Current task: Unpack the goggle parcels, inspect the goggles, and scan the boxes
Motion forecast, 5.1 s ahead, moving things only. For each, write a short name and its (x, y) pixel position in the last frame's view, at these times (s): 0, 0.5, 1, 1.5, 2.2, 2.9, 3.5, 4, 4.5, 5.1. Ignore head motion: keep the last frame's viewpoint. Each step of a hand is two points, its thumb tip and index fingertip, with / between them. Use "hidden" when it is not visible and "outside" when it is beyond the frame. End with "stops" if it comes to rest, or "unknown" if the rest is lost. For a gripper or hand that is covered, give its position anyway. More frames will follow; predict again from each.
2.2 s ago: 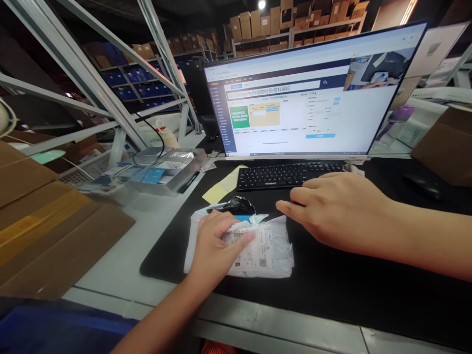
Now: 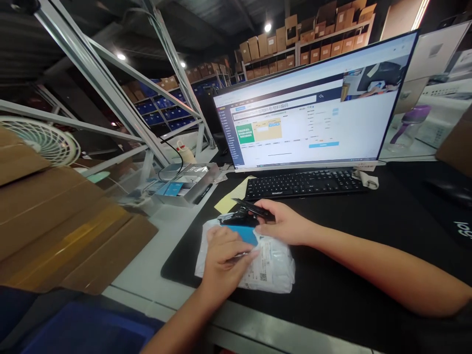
white plastic mailer bag: (249, 258) (251, 253) (251, 253) (250, 257) (242, 247) (249, 257) (247, 280) (283, 270) (278, 262) (274, 274)
black utility knife: (255, 209) (258, 207) (258, 207) (262, 207) (259, 207) (263, 205) (258, 242) (294, 188) (313, 166) (288, 196)
blue goggle box: (242, 235) (239, 231) (237, 227) (256, 237) (254, 231) (254, 237) (247, 274) (294, 261) (275, 259) (264, 272)
left hand: (256, 248)/(255, 255) (275, 259)/(263, 244) (269, 240)/(267, 246) (263, 249)/(263, 257) (287, 274)/(270, 276) (228, 226)/(227, 224) (194, 249)/(197, 258) (252, 212)/(255, 215) (226, 208)/(234, 206) (221, 216)/(236, 211)
right hand: (257, 232)/(255, 221) (258, 228)/(257, 216) (260, 227)/(258, 216) (266, 216)/(262, 212) (260, 216)/(264, 215) (262, 217)/(262, 217) (260, 254)/(254, 241) (273, 206)/(269, 192) (284, 196)/(286, 192) (266, 215)/(264, 194)

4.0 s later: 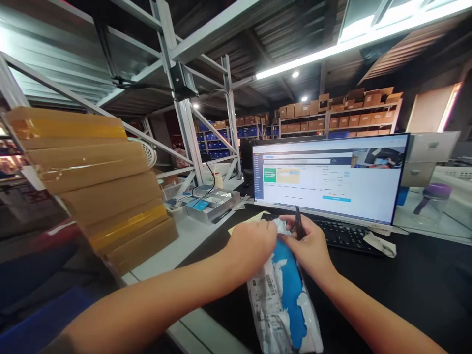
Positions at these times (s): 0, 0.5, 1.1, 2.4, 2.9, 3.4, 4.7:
white plastic mailer bag: (279, 290) (276, 278) (270, 286) (282, 287) (268, 269) (259, 273) (262, 275)
black utility knife: (299, 223) (313, 209) (293, 228) (321, 202) (320, 203) (313, 212) hidden
blue goggle box: (289, 285) (274, 275) (264, 282) (279, 284) (269, 264) (259, 266) (258, 269)
left hand: (264, 235)/(265, 238) (247, 224)/(252, 226) (242, 229)/(253, 229) (236, 244)/(238, 255) (224, 237)/(227, 244) (213, 249)/(215, 255) (248, 270)/(251, 218)
right hand: (280, 233)/(279, 222) (289, 225)/(292, 225) (274, 237)/(275, 223) (299, 210)/(301, 219) (299, 204)/(301, 213) (292, 210)/(293, 221) unknown

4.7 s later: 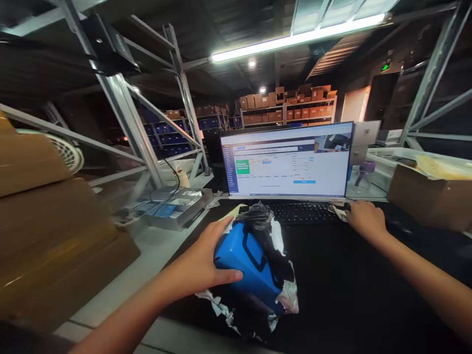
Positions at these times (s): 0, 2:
white plastic mailer bag: (254, 270) (274, 275)
blue goggle box: (249, 265) (275, 263)
left hand: (238, 270)/(233, 215) (239, 254)/(257, 236)

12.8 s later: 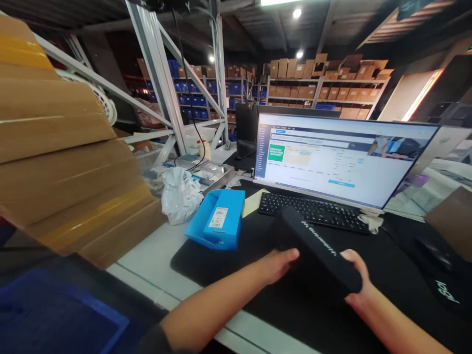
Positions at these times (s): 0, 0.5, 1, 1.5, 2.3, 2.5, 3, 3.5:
black goggle case: (319, 256) (281, 235) (271, 226) (297, 236) (277, 229) (279, 230) (285, 239) (284, 241)
grey cloth pouch: hidden hidden hidden hidden (287, 218) (283, 217) (290, 226) (291, 227)
left hand: (298, 248)/(310, 240) (272, 228)/(273, 217) (282, 227)/(264, 210) (297, 261)/(289, 221) (284, 241)/(284, 223) (287, 243)/(285, 219) (284, 236)/(284, 222) (282, 237)/(279, 225)
right hand: (328, 251)/(322, 263) (304, 263)/(296, 255) (288, 267)/(300, 284) (310, 211)/(315, 230) (289, 236)/(290, 211) (295, 235)/(287, 214) (295, 222)/(295, 226) (298, 222)/(293, 221)

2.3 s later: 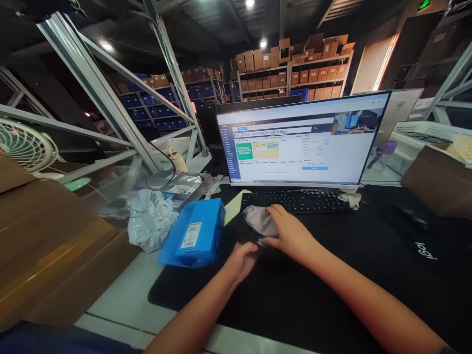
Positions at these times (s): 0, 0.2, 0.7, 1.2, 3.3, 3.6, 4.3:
black goggle case: (252, 234) (253, 235) (262, 242) (263, 244) (274, 232) (259, 234) (262, 240)
grey cloth pouch: (260, 220) (256, 221) (265, 228) (266, 230) (348, 231) stops
clear-lens goggles: hidden hidden hidden hidden (300, 257) (293, 252) (300, 239)
left hand: (259, 246)/(260, 225) (261, 249)/(259, 222) (259, 241)/(261, 224) (259, 241)/(257, 228) (265, 251)/(272, 244) (252, 248)/(255, 242) (253, 255)/(263, 259)
right hand: (267, 238)/(264, 212) (273, 234)/(262, 215) (270, 222)/(271, 226) (273, 221)/(268, 222) (344, 205)/(355, 203) (301, 213)/(302, 208) (308, 237)/(305, 237)

